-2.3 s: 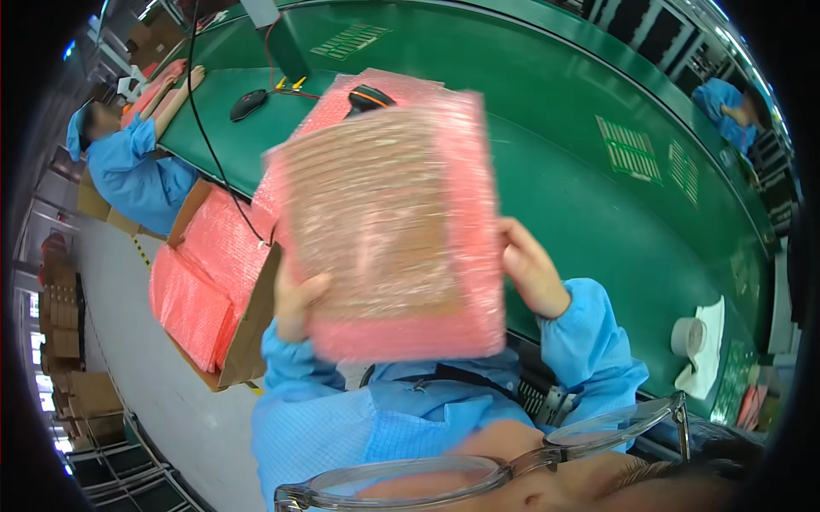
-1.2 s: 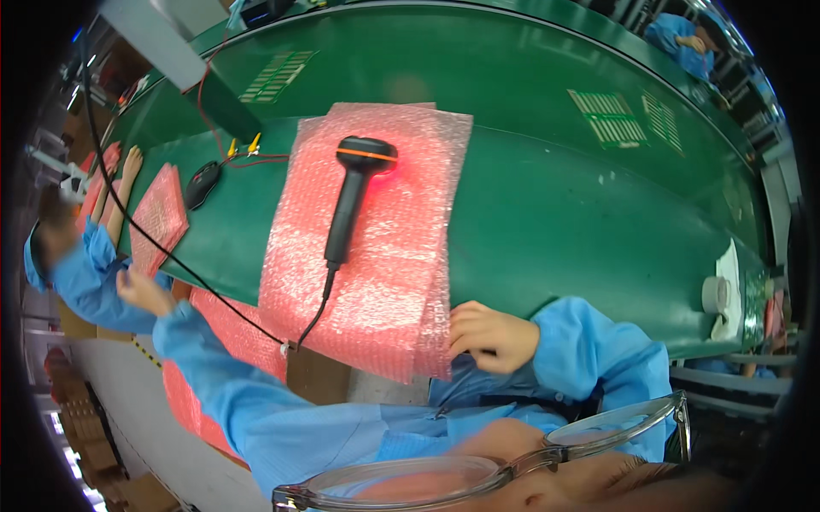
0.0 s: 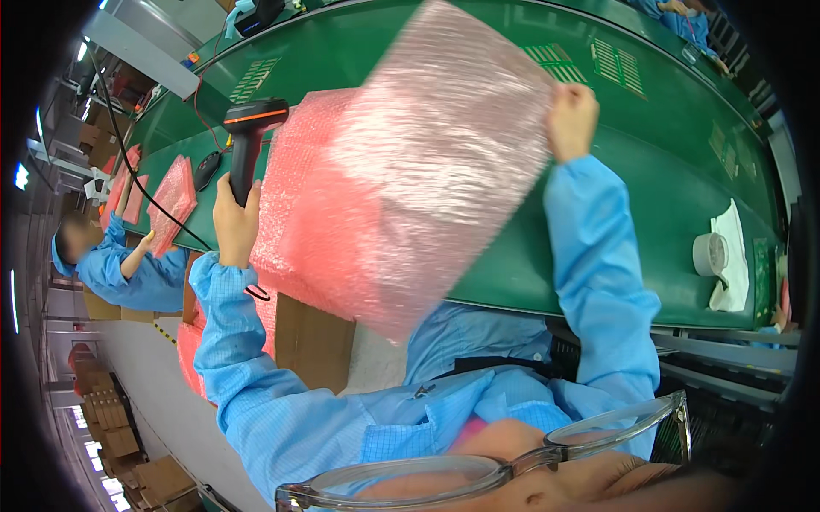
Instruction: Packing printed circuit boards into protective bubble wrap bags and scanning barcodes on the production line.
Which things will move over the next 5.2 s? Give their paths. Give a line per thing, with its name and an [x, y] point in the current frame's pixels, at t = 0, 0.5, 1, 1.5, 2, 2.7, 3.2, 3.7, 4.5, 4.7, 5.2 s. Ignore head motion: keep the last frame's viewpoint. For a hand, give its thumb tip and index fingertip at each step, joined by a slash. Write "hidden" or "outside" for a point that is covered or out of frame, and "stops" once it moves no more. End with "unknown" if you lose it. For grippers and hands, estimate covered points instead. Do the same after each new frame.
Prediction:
black and orange barcode scanner: [247, 141] [428, 16] [467, 41] [576, 18] [562, 23] [690, 121] [684, 115] [728, 129] outside [258, 65] [340, 111]
pink bubble wrap bag: [423, 173] [532, 226] [538, 209] [544, 210] [574, 218] [574, 218] [574, 218] [574, 218] [551, 190] [559, 184] [565, 194]
left hand: [256, 184]/[237, 176] [394, 53]/[385, 31] [458, 67]/[443, 61] [566, 34]/[553, 23] [554, 40]/[543, 29] [678, 127]/[678, 111] [672, 122]/[670, 106] [715, 139]/[714, 126] outside [253, 91]/[233, 83] [409, 138]/[397, 104]
right hand: [556, 85]/[560, 90] [604, 171]/[608, 167] [549, 178]/[555, 159] [549, 182]/[556, 161] [546, 180]/[553, 163] [504, 184]/[503, 168] [507, 180]/[509, 161] [568, 171]/[570, 153] [582, 160]/[590, 142] [593, 159]/[605, 144] [669, 120]/[671, 130]

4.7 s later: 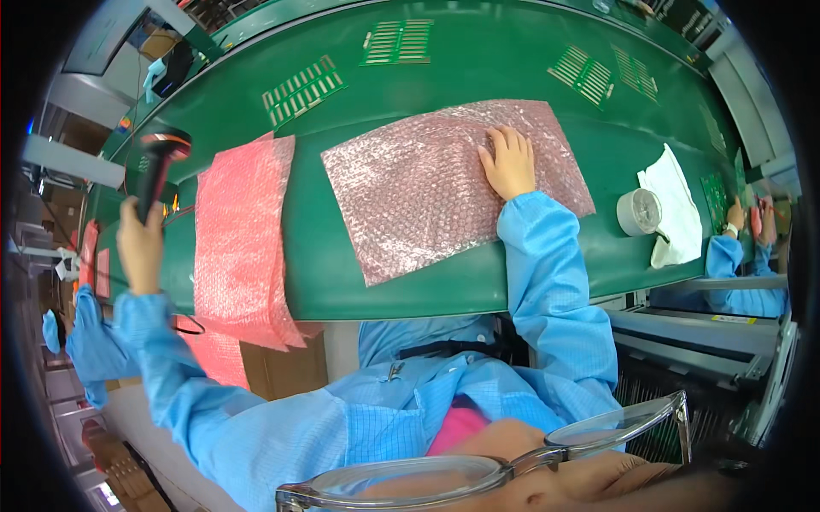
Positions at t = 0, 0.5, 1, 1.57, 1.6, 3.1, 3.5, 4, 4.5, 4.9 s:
black and orange barcode scanner: [158, 166] [231, 189] [253, 205] stops
pink bubble wrap bag: [451, 186] [455, 197] [455, 197] [455, 197] [455, 197] [455, 197] [455, 197] [455, 197] [455, 197] [478, 198]
green slotted circuit board: [583, 74] [583, 74] [567, 73] [415, 146] [414, 153] [427, 188] [432, 186] [455, 213] [488, 307] [467, 317]
green slotted circuit board: [635, 73] [635, 73] [635, 73] [635, 73] [635, 73] hidden [539, 130] [554, 179] stops
left hand: [156, 202]/[141, 198] [285, 202]/[266, 175] [435, 209]/[443, 173] [367, 149]/[374, 140] [371, 159]/[375, 149] [383, 188]/[383, 177] [392, 170]/[392, 163] [404, 190]/[405, 181] [396, 268]/[407, 257] [393, 255]/[406, 243]
right hand: [481, 150]/[491, 131] [569, 78]/[576, 87] [595, 85]/[596, 88] [455, 80]/[459, 101] [478, 71]/[480, 84] [598, 27]/[606, 29] [596, 127]/[599, 129] [535, 231]/[524, 211] [551, 297]/[544, 283] [524, 301]/[515, 291]

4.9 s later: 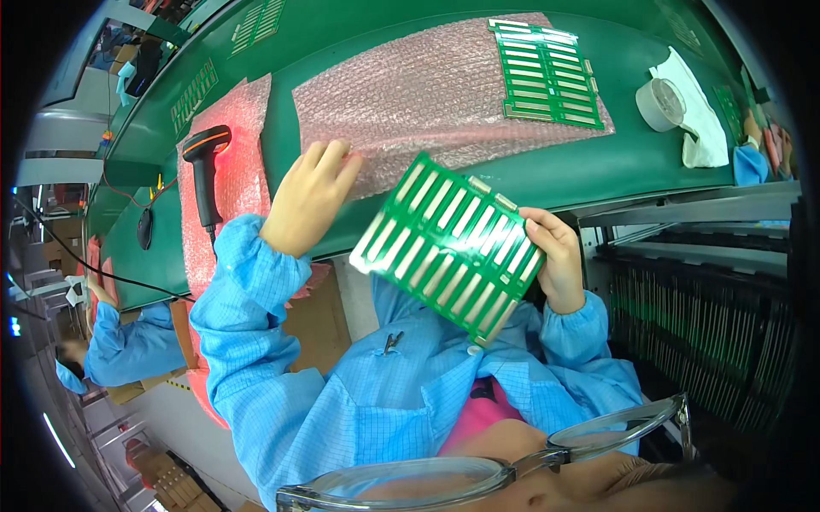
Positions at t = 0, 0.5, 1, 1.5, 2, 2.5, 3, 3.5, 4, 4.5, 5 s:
pink bubble wrap bag: [448, 100] [440, 98] [435, 99] [432, 100] [436, 99] [430, 97] [453, 94] [478, 86] [442, 101] [443, 93] [443, 93]
green slotted circuit board: [451, 248] [392, 169] [337, 116] [336, 108] [330, 99] stops
green slotted circuit board: [547, 74] [547, 74] [547, 74] [547, 74] [547, 74] [533, 75] [585, 47] [447, 191] [484, 75] [505, 69] [506, 68]
left hand: [346, 184]/[358, 165] [344, 202]/[364, 162] [335, 204]/[352, 165] [329, 203]/[346, 171] [319, 205]/[347, 174] [437, 149]/[471, 116] [459, 139]/[473, 113] [440, 78]/[456, 72] [457, 124]/[467, 91] [442, 91]/[433, 63] [457, 77]/[440, 51]
right hand: [531, 222]/[518, 212] [474, 174]/[468, 160] [415, 138]/[423, 105] [407, 142]/[422, 105] [449, 148]/[443, 123] [573, 65]/[591, 72] [640, 42]/[650, 48] [491, 136]/[479, 120] [508, 75]/[518, 54] [472, 108]/[466, 71] [478, 103]/[470, 71]

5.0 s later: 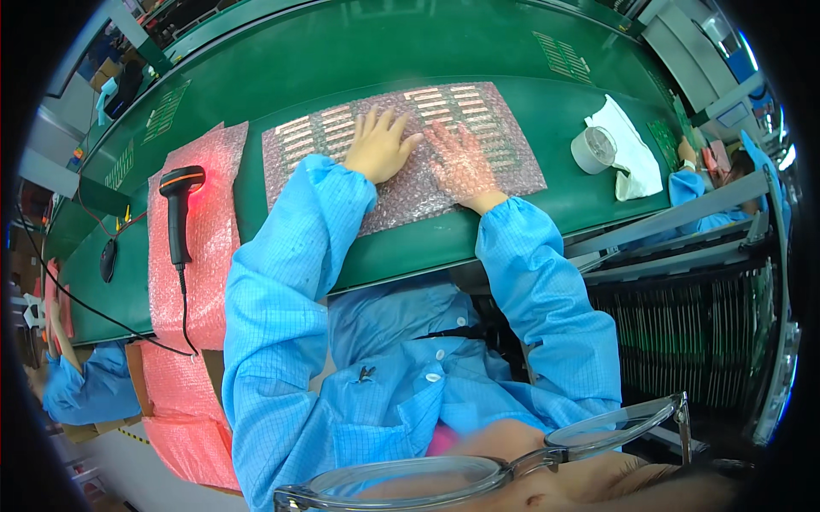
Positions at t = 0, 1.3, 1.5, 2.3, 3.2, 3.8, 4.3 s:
black and orange barcode scanner: [178, 205] [178, 205] [178, 205] [178, 205] [178, 205] [175, 198] [450, 29]
pink bubble wrap bag: [404, 154] [390, 156] [363, 162] [330, 179] [339, 181] stops
green slotted circuit board: [461, 131] [448, 118] [394, 136] [329, 171] stops
left hand: [418, 139]/[405, 115] [413, 118]/[425, 108] [397, 136]/[410, 121] [384, 232]/[407, 214] [335, 266]/[288, 237] [177, 240]/[163, 240] [416, 48]/[401, 35]
right hand: [435, 163]/[429, 133] [485, 43]/[452, 62] [383, 68]/[374, 78] [302, 112]/[325, 111] [368, 137]/[358, 107] [383, 318]/[340, 284] [372, 291]/[340, 283]

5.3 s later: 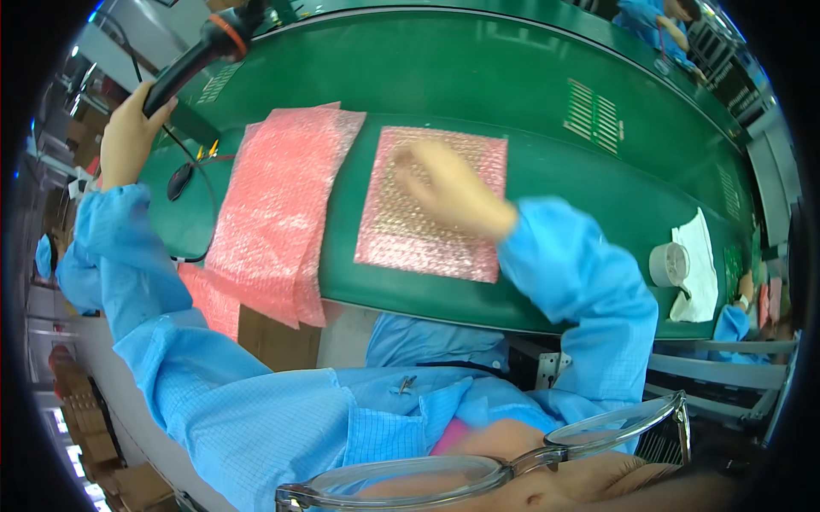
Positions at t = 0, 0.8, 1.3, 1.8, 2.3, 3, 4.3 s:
black and orange barcode scanner: [202, 54] [243, 138] [264, 157] stops
pink bubble wrap bag: [282, 211] [395, 157] [493, 176] [493, 176] [483, 187] [519, 214] [479, 202]
green slotted circuit board: [594, 115] [594, 115] [594, 115] [559, 108] [569, 82] [472, 316] [444, 179]
left hand: [179, 98]/[166, 82] [230, 176]/[218, 169] [326, 205]/[323, 171] [387, 217]/[403, 201] [399, 235]/[428, 216] [405, 215]/[467, 194] [361, 251]/[361, 233]
right hand: [402, 186]/[399, 160] [564, 116]/[568, 114] [642, 246]/[648, 237] [587, 117]/[597, 126] [617, 84]/[621, 89] [523, 284]/[512, 280] [494, 183]/[504, 176]

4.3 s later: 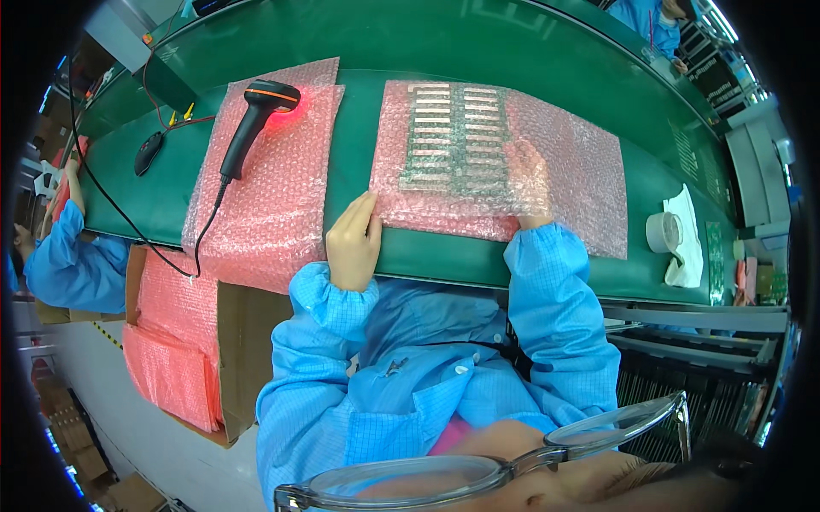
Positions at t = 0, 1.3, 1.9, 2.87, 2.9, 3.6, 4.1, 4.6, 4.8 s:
black and orange barcode scanner: [255, 120] [255, 120] [255, 120] [255, 120] [255, 120] outside [649, 117] [629, 56] [553, 45]
pink bubble wrap bag: [500, 160] [495, 166] [504, 173] [519, 177] stops
left hand: [372, 213]/[373, 193] [374, 134]/[359, 136] [379, 129]/[374, 131] [208, 169]/[184, 155] [212, 167]/[189, 153] outside [640, 114]/[628, 96] [616, 43]/[609, 18] outside
right hand: [503, 145]/[509, 138] [608, 194]/[620, 201] [623, 198]/[625, 203] [669, 467]/[695, 466] [667, 464]/[692, 462] [542, 181]/[551, 180] [500, 187]/[506, 182] [515, 172]/[524, 177] [529, 169]/[537, 177]

